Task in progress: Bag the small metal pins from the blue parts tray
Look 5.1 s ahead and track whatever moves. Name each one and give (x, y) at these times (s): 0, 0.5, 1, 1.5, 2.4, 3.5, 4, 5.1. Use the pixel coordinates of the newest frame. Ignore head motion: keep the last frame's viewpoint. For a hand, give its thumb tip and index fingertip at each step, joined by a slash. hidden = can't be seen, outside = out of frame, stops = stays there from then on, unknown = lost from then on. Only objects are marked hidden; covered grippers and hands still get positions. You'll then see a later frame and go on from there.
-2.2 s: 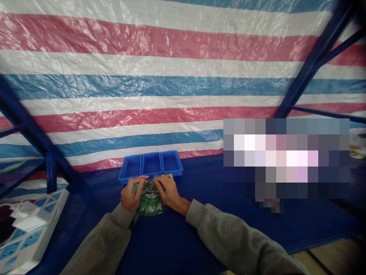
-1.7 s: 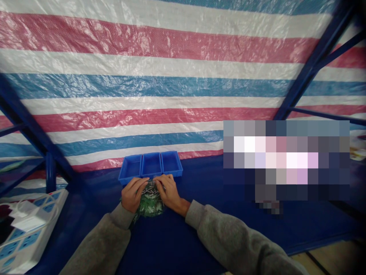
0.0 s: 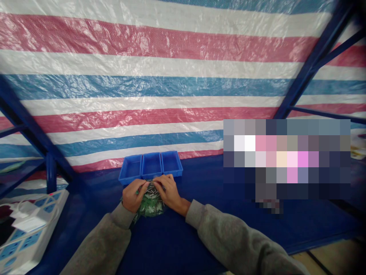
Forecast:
left hand: (147, 185)/(148, 185) (148, 186)/(149, 184) (144, 183)/(148, 176) (146, 184)/(148, 178) (148, 184)/(148, 185) (147, 184)/(149, 180) (147, 184)/(148, 178) (132, 174)/(131, 172)

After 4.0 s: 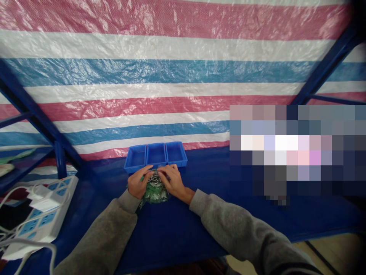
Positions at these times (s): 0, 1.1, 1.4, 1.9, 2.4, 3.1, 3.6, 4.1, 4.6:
left hand: (151, 173)/(152, 167) (136, 163)/(135, 161) (140, 164)/(140, 163) (154, 175)/(153, 174) (155, 176)/(155, 176) (151, 173)/(153, 174) (151, 173)/(150, 182) (150, 173)/(150, 183) (151, 173)/(153, 170)

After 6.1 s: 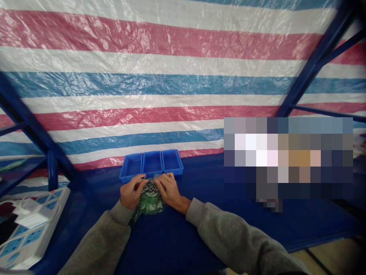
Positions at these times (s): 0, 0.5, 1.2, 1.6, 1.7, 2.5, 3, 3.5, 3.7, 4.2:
small clear plastic bag: (153, 180) (153, 179) (152, 180) (153, 180) (153, 180) (154, 179) (165, 173) (165, 173) (160, 176) (152, 180)
small metal pin: hidden hidden hidden (153, 180) (153, 180) (182, 228) (185, 229) hidden hidden hidden
left hand: (146, 182)/(146, 177) (143, 181)/(147, 176) (147, 183)/(149, 177) (148, 184)/(151, 185) (148, 185)/(151, 187) (147, 180)/(147, 179) (183, 233)/(188, 223) (167, 201)/(169, 196) (148, 180)/(151, 180) (148, 180)/(149, 178)
right hand: (157, 183)/(154, 185) (158, 182)/(154, 179) (155, 185)/(153, 187) (156, 184)/(154, 178) (156, 184)/(153, 180) (160, 180)/(155, 180) (169, 172)/(163, 171) (169, 172)/(163, 172) (165, 175)/(160, 174) (155, 182)/(153, 184)

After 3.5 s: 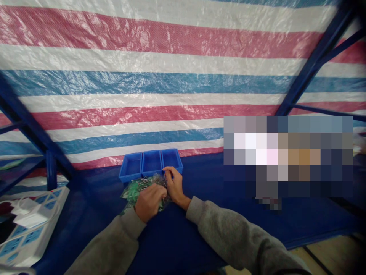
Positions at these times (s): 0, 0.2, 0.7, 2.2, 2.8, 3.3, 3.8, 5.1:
small clear plastic bag: (165, 173) (160, 175) (152, 179) (157, 178) (156, 177) (157, 177) (158, 179) (152, 180)
left hand: (167, 200)/(170, 195) (149, 179)/(151, 179) (148, 179)/(149, 177) unknown
right hand: (169, 171)/(163, 171) (165, 174)/(160, 173) (156, 181)/(153, 183) (158, 179)/(156, 183) (158, 179)/(157, 183) (158, 180)/(157, 184) (159, 180)/(157, 184) (156, 182)/(154, 184)

